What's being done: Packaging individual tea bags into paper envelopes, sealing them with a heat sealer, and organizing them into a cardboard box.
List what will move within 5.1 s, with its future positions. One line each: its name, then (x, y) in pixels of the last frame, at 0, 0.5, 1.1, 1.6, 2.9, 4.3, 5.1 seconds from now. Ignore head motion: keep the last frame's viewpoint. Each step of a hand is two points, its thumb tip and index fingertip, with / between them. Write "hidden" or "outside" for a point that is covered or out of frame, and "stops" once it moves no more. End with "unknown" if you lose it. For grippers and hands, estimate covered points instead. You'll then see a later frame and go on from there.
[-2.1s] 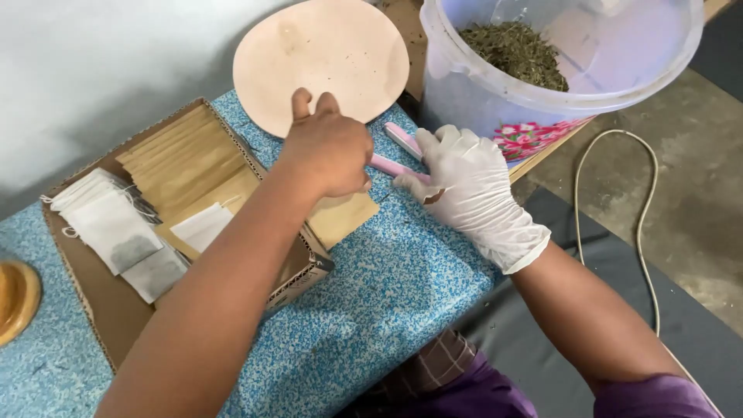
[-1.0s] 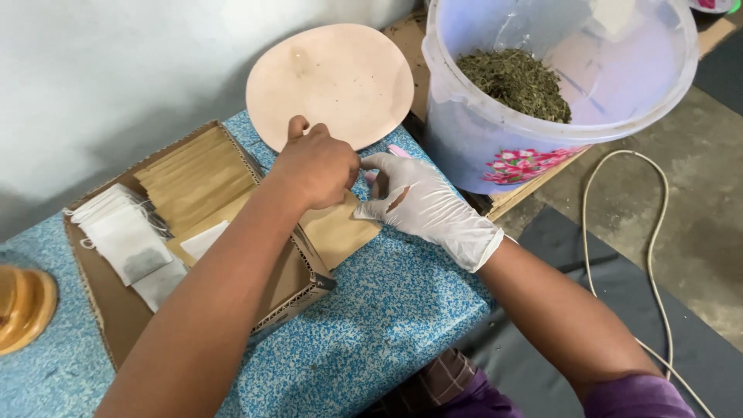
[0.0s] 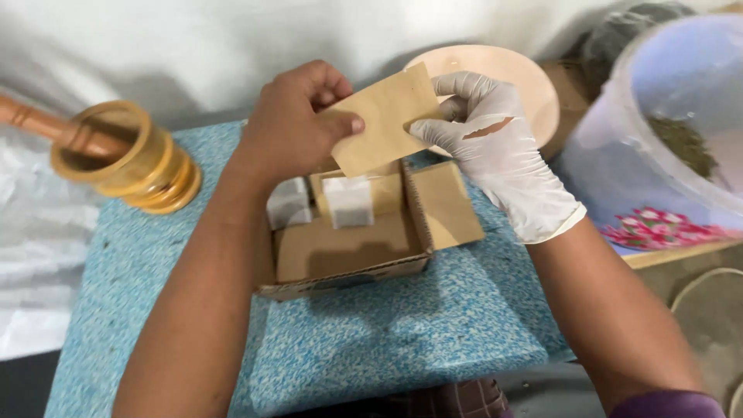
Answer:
brown paper envelope: (381, 120) (319, 181) (303, 148) (310, 165) (321, 154) (310, 161) (304, 160)
left hand: (357, 123)/(348, 106) (312, 169)/(284, 124) (294, 144)/(282, 134) (284, 149)/(214, 98) (339, 196)/(313, 124) (329, 184)/(303, 139) (326, 182)/(302, 131)
right hand: (411, 129)/(416, 93) (347, 168)/(329, 111) (312, 173)/(318, 134) (321, 138)/(313, 119) (330, 156)/(332, 120) (320, 158)/(315, 106) (325, 162)/(308, 120)

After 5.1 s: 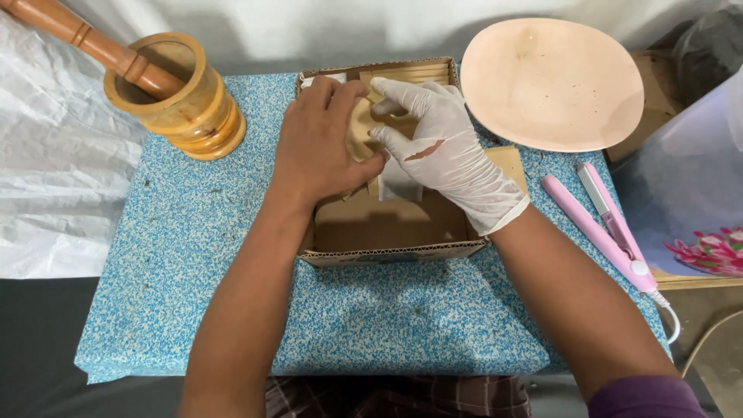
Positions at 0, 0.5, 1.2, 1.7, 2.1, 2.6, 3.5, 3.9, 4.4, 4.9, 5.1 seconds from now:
left hand: (381, 152)/(365, 93) (379, 160)/(362, 92) (386, 167)/(370, 86) (381, 154)/(360, 67) (385, 161)/(359, 66) (388, 158)/(359, 73) (368, 165)/(362, 78) (370, 167)/(363, 78) (375, 165)/(364, 80) (378, 154)/(353, 69) (379, 156)/(346, 66)
right hand: (384, 130)/(374, 82) (382, 136)/(368, 93) (378, 129)/(380, 80) (377, 128)/(379, 78) (383, 119)/(389, 75) (382, 110)/(377, 74) (400, 115)/(399, 41) (406, 132)/(390, 35) (415, 120)/(381, 54) (391, 131)/(389, 60) (385, 131)/(393, 41)

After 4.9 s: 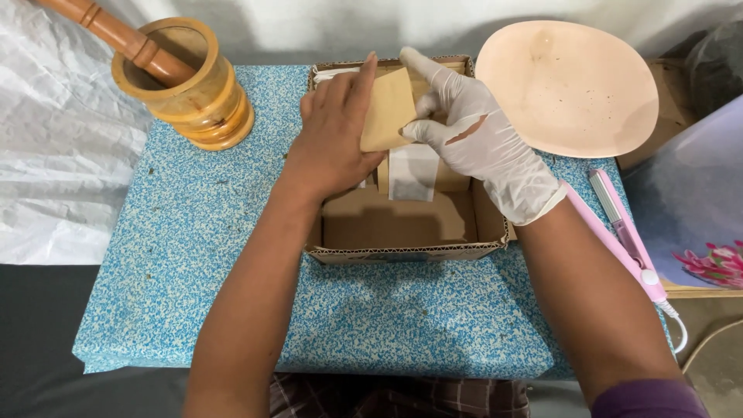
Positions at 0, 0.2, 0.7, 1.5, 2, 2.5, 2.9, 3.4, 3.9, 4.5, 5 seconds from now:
brown paper envelope: (383, 111) (381, 110) (380, 109) (378, 114) (378, 119) (378, 124) (377, 124) (375, 125) (375, 126) stops
white tea bag with string: (413, 172) (413, 172) (413, 172) (413, 172) (413, 172) (413, 172) (413, 172) (413, 172) (415, 175) (419, 152) (418, 85)
left hand: (392, 150)/(373, 61) (393, 153)/(366, 58) (388, 153)/(375, 69) (399, 155)/(366, 67) (398, 167)/(380, 65) (393, 168)/(383, 85) (398, 166)/(383, 81) (399, 162)/(379, 88) (404, 164)/(378, 90) stops
right hand: (408, 127)/(410, 54) (402, 127)/(416, 35) (404, 120)/(419, 27) (403, 124)/(410, 40) (397, 124)/(413, 44) (413, 126)/(406, 30) (413, 137)/(407, 33) (430, 108)/(409, 54) (411, 179)/(422, 140) (418, 135)/(434, 131) (435, 75)/(429, 70)

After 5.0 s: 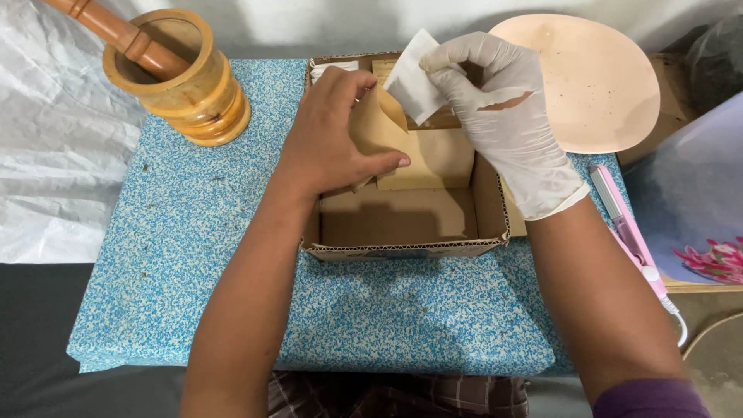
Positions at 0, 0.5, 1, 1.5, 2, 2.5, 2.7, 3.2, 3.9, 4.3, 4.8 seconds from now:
white tea bag with string: (418, 78) (427, 71) (415, 83) (410, 77) (405, 79) (397, 88) (395, 95) (394, 97) (392, 101) stops
right hand: (435, 68)/(429, 63) (436, 71)/(451, 34) (410, 85)/(425, 46) (399, 96)/(412, 55) (420, 77)/(417, 52) (408, 88)/(405, 60) (414, 88)/(406, 63) (414, 90)/(408, 64) (407, 102)/(394, 78) (399, 109)/(405, 61) (404, 106)/(403, 56)

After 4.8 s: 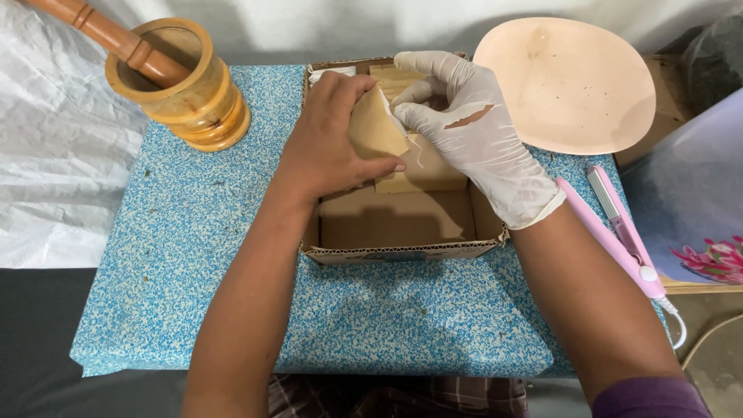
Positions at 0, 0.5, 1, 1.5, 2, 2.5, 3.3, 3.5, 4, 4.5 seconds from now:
brown paper envelope: (374, 128) (373, 124) (369, 120) (374, 107) (377, 108) (379, 109) (381, 100) (380, 105) (378, 104) (371, 109)
left hand: (399, 168)/(374, 88) (401, 168)/(371, 87) (399, 162)/(372, 88) (393, 154)/(365, 63) (392, 154)/(367, 64) (394, 150)/(370, 63) (395, 154)/(365, 64) (396, 155)/(366, 66) (399, 151)/(365, 67) (398, 147)/(358, 64)
right hand: (401, 110)/(400, 61) (403, 120)/(390, 69) (388, 135)/(393, 54) (408, 108)/(407, 36) (400, 124)/(410, 29) (399, 124)/(409, 30) (402, 112)/(417, 17) (399, 117)/(408, 24) (400, 113)/(406, 31) (398, 108)/(401, 34)

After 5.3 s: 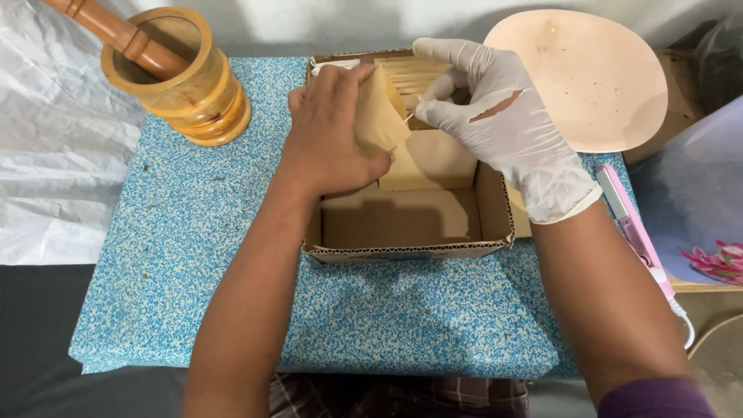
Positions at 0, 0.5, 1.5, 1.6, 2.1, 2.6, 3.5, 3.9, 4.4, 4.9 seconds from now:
brown paper envelope: (377, 116) (378, 118) (376, 114) (376, 113) (374, 126) (402, 152) (409, 150) (407, 153) (410, 154) (418, 152)
left hand: (387, 161)/(371, 70) (400, 164)/(376, 79) (404, 155)/(367, 72) (403, 154)/(366, 73) (398, 139)/(351, 53) (379, 173)/(365, 160) (385, 175)/(370, 157) (377, 172)/(365, 160) (367, 169)/(356, 148) (405, 156)/(385, 139)
right hand: (421, 108)/(416, 47) (402, 100)/(425, 24) (415, 105)/(422, 9) (412, 106)/(425, 10) (411, 108)/(420, 29) (433, 123)/(412, 49) (435, 133)/(427, 71) (424, 133)/(412, 82) (427, 135)/(425, 86) (456, 139)/(454, 90)

